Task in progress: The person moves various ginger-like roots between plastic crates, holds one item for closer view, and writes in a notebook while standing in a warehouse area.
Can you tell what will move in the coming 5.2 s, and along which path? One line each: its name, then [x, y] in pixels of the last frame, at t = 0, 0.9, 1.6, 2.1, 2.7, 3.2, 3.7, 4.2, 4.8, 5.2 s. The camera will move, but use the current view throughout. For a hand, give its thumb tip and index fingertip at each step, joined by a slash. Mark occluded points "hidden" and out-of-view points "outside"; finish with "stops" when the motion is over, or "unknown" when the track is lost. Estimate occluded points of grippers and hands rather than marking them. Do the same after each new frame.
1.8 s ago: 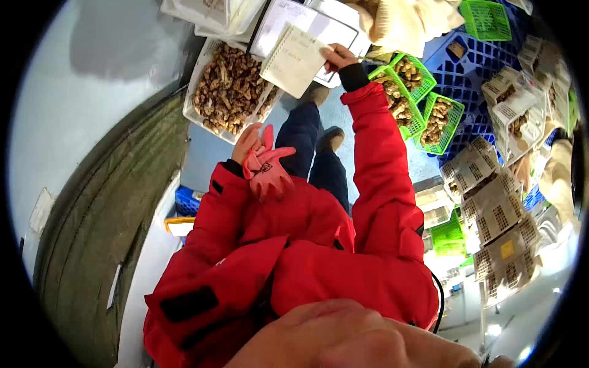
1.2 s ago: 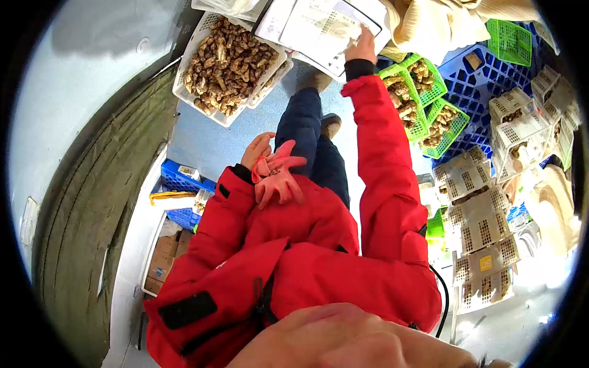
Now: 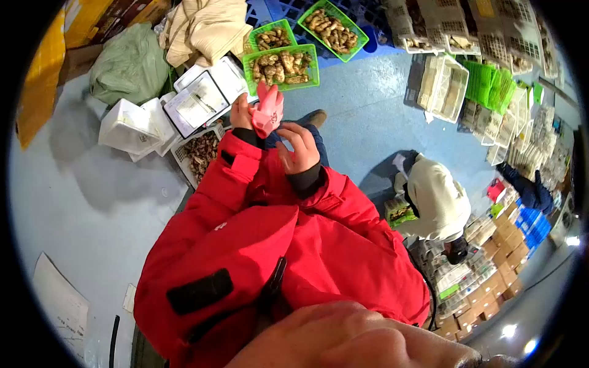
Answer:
left hand: [246, 98]/[253, 96] [426, 146]/[414, 147] [456, 111]/[450, 118] [462, 105]/[461, 109] [483, 104]/[482, 104] [478, 116]/[475, 115] [478, 133]/[475, 131] [480, 134]/[478, 135] [473, 110]/[472, 112] [498, 151]/[497, 150]
right hand: [278, 141]/[281, 129] [418, 148]/[422, 141] [465, 118]/[463, 118] [480, 113]/[482, 112] [462, 106]/[461, 103] [474, 86]/[463, 71] [474, 93]/[465, 79] [485, 107]/[482, 98] [486, 131]/[480, 129] [500, 156]/[498, 152]

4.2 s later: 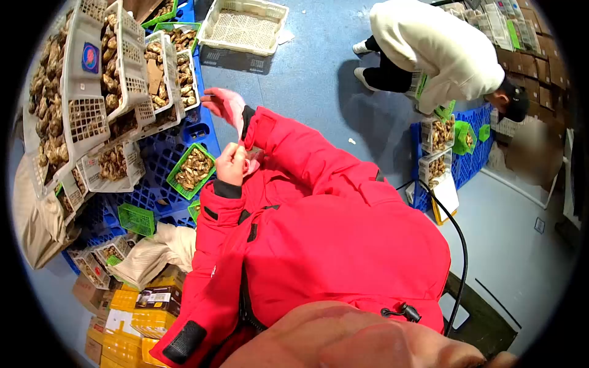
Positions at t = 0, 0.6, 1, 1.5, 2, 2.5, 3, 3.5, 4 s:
left hand: [242, 148]/[243, 157] [226, 105]/[230, 104] [277, 59]/[277, 58] outside outside outside outside outside outside
right hand: [217, 91]/[208, 92] [243, 109]/[243, 118] [285, 51]/[280, 56] [312, 6]/[309, 5] outside outside outside outside outside

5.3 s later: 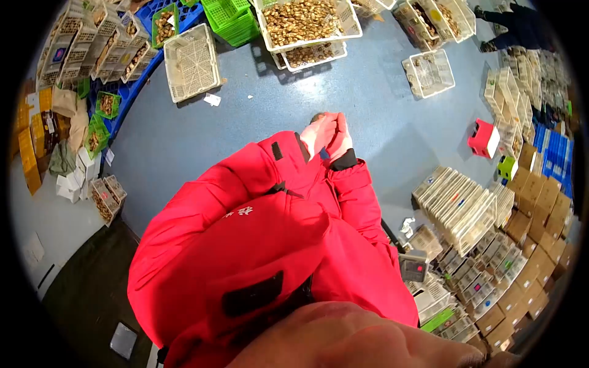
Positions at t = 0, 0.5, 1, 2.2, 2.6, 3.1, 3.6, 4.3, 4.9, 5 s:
left hand: [332, 117]/[342, 120] [325, 40]/[333, 38] [315, 3]/[327, 11] [311, 7]/[317, 2] [314, 6]/outside [317, 4]/[328, 10] [307, 21]/[315, 15] [371, 21]/[377, 23] [450, 45]/[451, 53] [455, 47]/[456, 55]
right hand: [343, 118]/[329, 114] [323, 48]/[313, 49] [323, 13]/[311, 14] [320, 8]/[312, 9] [329, 11]/[317, 7] [323, 8]/[313, 10] [322, 9]/[309, 10] [377, 19]/[366, 18] [443, 78]/[435, 76] [444, 84]/[436, 82]

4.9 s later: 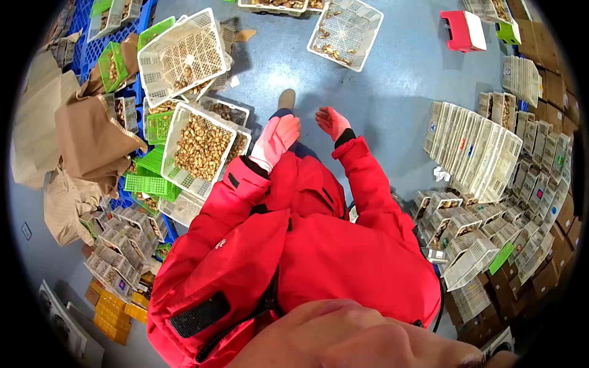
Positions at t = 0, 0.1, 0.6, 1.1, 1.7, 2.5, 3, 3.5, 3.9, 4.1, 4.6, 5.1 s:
white perforated crate with a few roots: [345, 33] [345, 33] [345, 33] [345, 41] [359, 37] [296, 79] [253, 110] [226, 112] [227, 109] [229, 106] [233, 101] [235, 104]
left hand: [275, 120]/[290, 117] [287, 99]/[303, 98] [298, 61]/[307, 64] [319, 69]/[322, 74] [318, 63]/[308, 63] [291, 141]/[286, 140] [275, 156]/[275, 157] [249, 157]/[250, 156] [244, 158]/[243, 159] [243, 160]/[239, 162] [274, 140]/[264, 139] [280, 166]/[281, 161]
right hand: [330, 108]/[321, 110] [342, 102]/[333, 105] [371, 71]/[370, 74] [359, 60]/[361, 62] [388, 74]/[387, 71] [361, 75]/[358, 71] [273, 82]/[263, 76] [228, 110]/[221, 100] [230, 111]/[226, 104] [239, 114]/[234, 104] [287, 101]/[277, 91] [305, 91]/[308, 81]

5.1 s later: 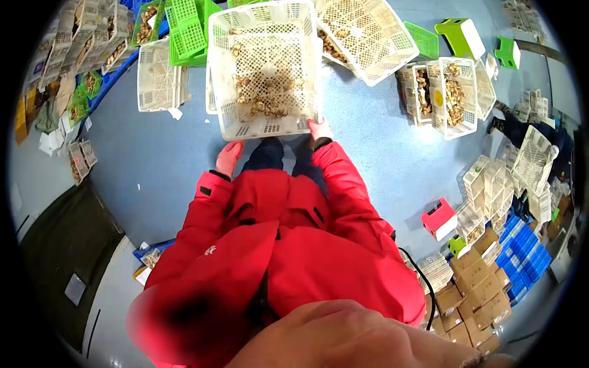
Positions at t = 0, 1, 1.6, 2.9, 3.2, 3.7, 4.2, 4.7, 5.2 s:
white perforated crate with a few roots: [266, 70] [373, 36] [367, 34] stops
left hand: [237, 144]/[241, 141] [240, 154]/[238, 151] [245, 151]/[244, 148] [269, 127]/[270, 120] [278, 120]/[292, 118] [279, 106]/[287, 104] [295, 89]/[307, 90] [295, 94]/[303, 96] [285, 98]/[295, 99]
right hand: [311, 120]/[319, 117] [382, 87]/[383, 88] [363, 102]/[350, 105] [283, 107]/[268, 112] [293, 109]/[276, 109] [313, 96]/[305, 93] [341, 60]/[340, 54] [377, 46]/[382, 47] [364, 31]/[359, 21]

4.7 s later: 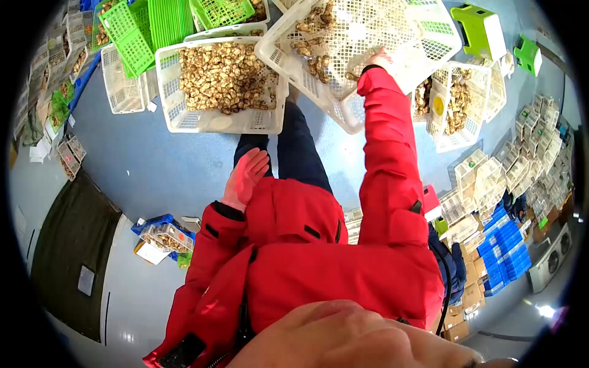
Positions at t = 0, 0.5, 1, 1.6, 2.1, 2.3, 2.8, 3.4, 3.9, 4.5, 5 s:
ginger-like root: hidden [323, 71] [238, 130] hidden hidden hidden hidden hidden hidden hidden hidden
ginger-like root: hidden hidden hidden hidden [303, 53] [297, 65] [358, 59] [373, 56] stops
ginger-like root: hidden hidden hidden hidden hidden hidden hidden [309, 27] [324, 33] hidden hidden
left hand: [243, 158]/[257, 150] [234, 158]/[249, 151] [211, 144]/[227, 131] [216, 144]/[228, 136] [221, 144]/[235, 138] [220, 147]/[233, 139] [220, 149]/[234, 142] [225, 146]/[238, 139] stops
right hand: [374, 51]/[381, 52] [341, 74]/[339, 48] [240, 129]/[233, 113] [302, 36]/[307, 23] [314, 55]/[298, 47] [305, 66]/[290, 58] [348, 62]/[351, 57] [312, 32]/[309, 27] [323, 41]/[324, 21] [297, 75]/[297, 62] [328, 68]/[340, 64]

